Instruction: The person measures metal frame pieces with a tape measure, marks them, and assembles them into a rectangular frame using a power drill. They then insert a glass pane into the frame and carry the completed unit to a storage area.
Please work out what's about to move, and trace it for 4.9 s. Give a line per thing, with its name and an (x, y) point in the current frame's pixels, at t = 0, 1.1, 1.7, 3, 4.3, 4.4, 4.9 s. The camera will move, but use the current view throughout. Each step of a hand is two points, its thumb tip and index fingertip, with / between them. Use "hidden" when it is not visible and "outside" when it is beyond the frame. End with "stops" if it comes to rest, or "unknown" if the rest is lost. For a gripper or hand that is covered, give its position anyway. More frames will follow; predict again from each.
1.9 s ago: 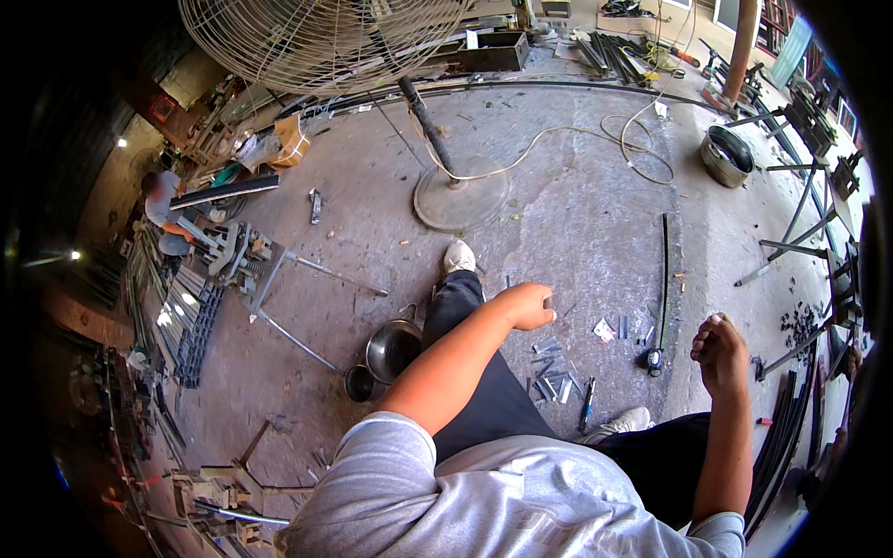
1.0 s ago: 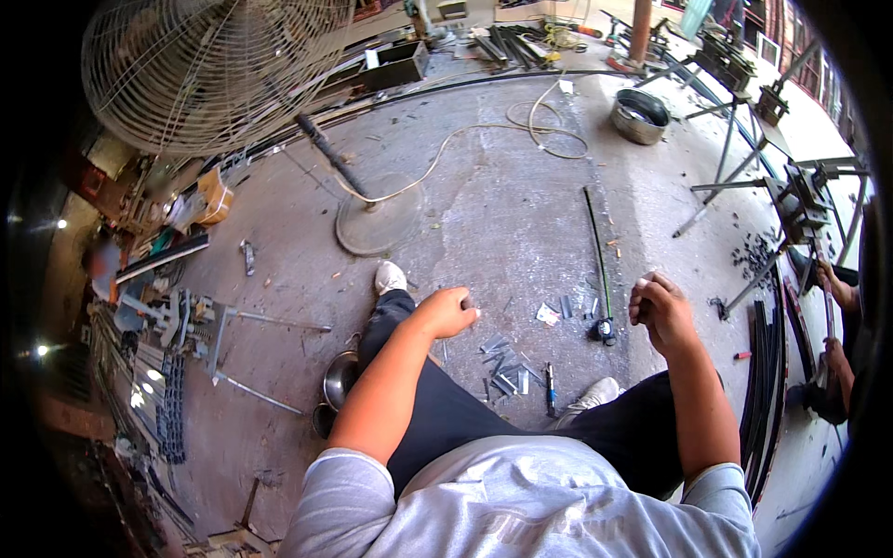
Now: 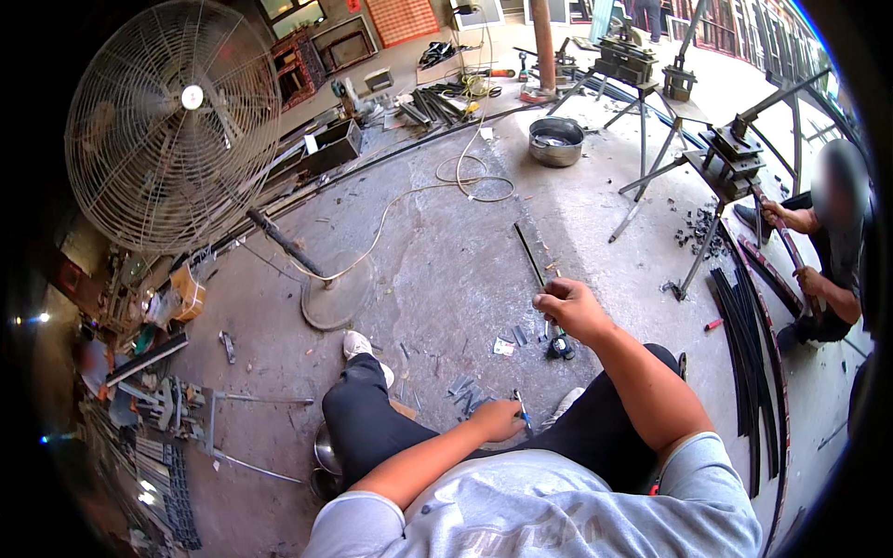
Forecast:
small black piece: hidden hidden hidden hidden (385, 78) (388, 81) (324, 74)
left hand: (520, 422)/(516, 415) (455, 393)/(450, 378) (460, 377)/(460, 368) (403, 260)/(420, 309) (387, 73)/(390, 84) (385, 79)/(387, 87) (324, 72)/(322, 80)
right hand: (539, 299)/(542, 303) (521, 370)/(540, 371) (502, 367)/(512, 368) (698, 306)/(701, 321) (465, 56)/(476, 65) (425, 34)/(433, 39) (463, 75)/(465, 76)

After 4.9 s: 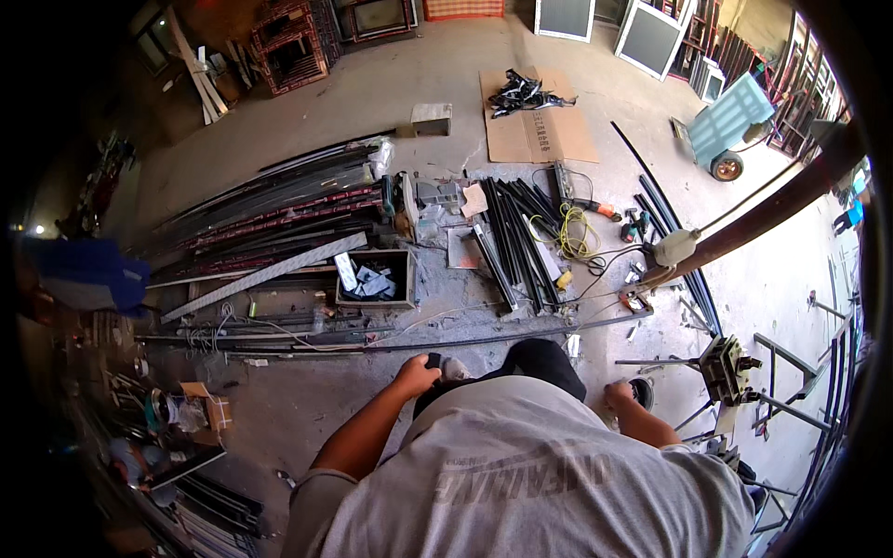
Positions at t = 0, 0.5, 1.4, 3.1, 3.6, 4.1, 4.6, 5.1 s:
small black piece: (434, 361) (396, 297) hidden hidden hidden hidden hidden hidden
left hand: (439, 373)/(430, 371) (389, 282)/(398, 287) (478, 100)/(478, 106) (592, 27)/(588, 29) (611, 13)/(607, 16) (617, 8)/(615, 12) outside outside
right hand: (605, 389)/(606, 393) (542, 289)/(545, 294) (571, 204)/(570, 207) (659, 64)/(658, 66) (646, 62)/(647, 66) (659, 50)/(659, 51) (635, 11)/(635, 13) outside

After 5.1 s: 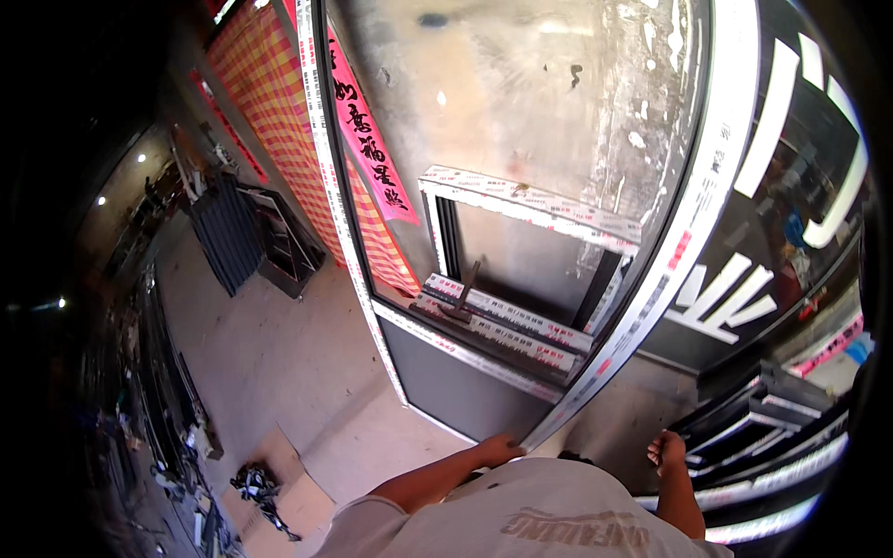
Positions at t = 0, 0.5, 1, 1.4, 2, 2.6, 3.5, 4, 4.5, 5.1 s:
glass door with large characters: (779, 209) (779, 209) (779, 209) (787, 161) (795, 164) (768, 154) (667, 154) (645, 179) (728, 216) (830, 271)
left hand: (526, 452)/(515, 448) (534, 436)/(522, 435) (584, 412)/(572, 411) (635, 380)/(622, 381) (672, 353)/(662, 351) (685, 352)/(676, 353) (730, 243)/(730, 233) (710, 223)/(696, 211) (736, 248)/(727, 238) (772, 271)/(767, 274)
right hand: (665, 432)/(664, 439) (744, 341)/(738, 345) (801, 319)/(790, 323) (809, 317)/(798, 315) (804, 314)/(798, 321) (799, 287)/(789, 289) (755, 278)/(754, 284) (782, 222)/(780, 225) (785, 131)/(780, 130) (742, 172)/(741, 176)

